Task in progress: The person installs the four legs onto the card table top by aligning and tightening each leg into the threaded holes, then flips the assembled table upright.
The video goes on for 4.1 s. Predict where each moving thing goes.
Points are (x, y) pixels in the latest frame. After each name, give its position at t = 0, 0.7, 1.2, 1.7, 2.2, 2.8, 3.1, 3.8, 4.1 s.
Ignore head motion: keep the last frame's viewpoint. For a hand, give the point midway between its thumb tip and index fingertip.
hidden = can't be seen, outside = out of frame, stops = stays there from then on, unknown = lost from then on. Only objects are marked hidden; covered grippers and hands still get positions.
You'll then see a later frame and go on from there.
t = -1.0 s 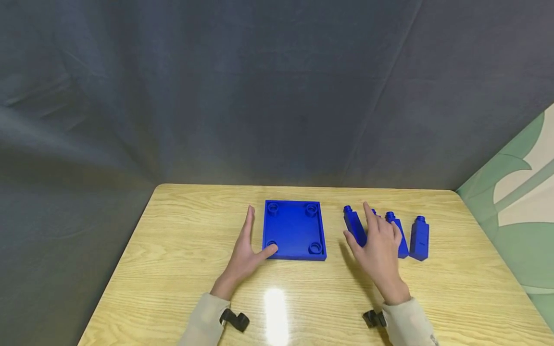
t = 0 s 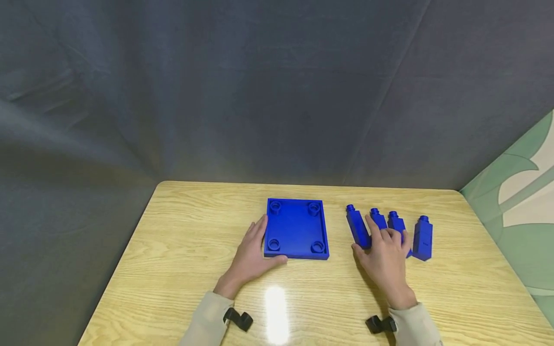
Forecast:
blue table leg: (358, 226) (357, 227) (356, 224) (352, 222) (342, 215) (319, 203) (303, 196) (284, 189) (281, 191)
right hand: (367, 232) (370, 230) (372, 223) (369, 216) (353, 206) (324, 194) (308, 187) (291, 173) (287, 174)

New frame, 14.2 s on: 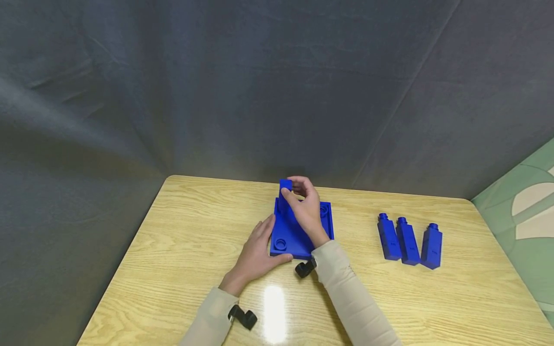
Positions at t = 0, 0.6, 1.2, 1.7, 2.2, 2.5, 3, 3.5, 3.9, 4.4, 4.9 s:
right hand: (292, 184) (292, 185) (292, 184) (318, 187) (353, 196) (372, 205) (400, 208) (418, 210) (402, 223) (397, 232) (396, 232)

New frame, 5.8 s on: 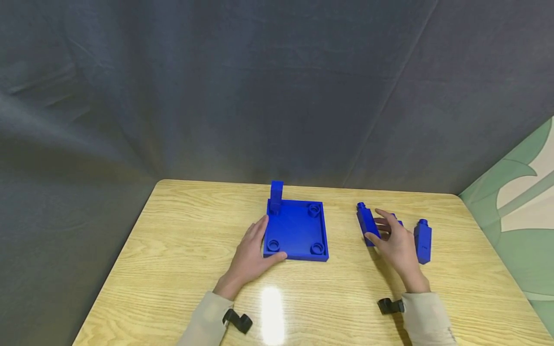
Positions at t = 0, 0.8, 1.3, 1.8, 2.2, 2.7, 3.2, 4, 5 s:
blue table leg: (368, 224) (367, 223) (368, 221) (367, 217) (367, 216) (369, 209) (344, 195) (322, 192) (318, 195)
right hand: (378, 223) (374, 228) (379, 224) (383, 216) (382, 214) (382, 203) (355, 187) (338, 178) (329, 184)

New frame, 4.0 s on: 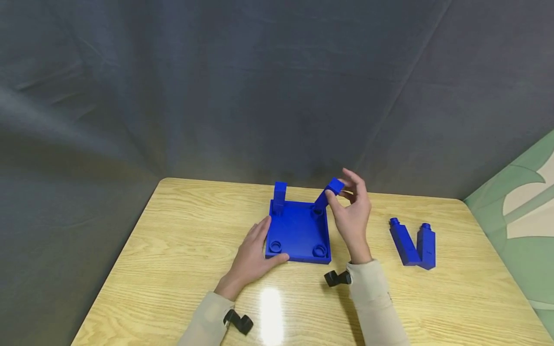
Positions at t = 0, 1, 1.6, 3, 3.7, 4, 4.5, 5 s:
right hand: (342, 180) (332, 186) stops

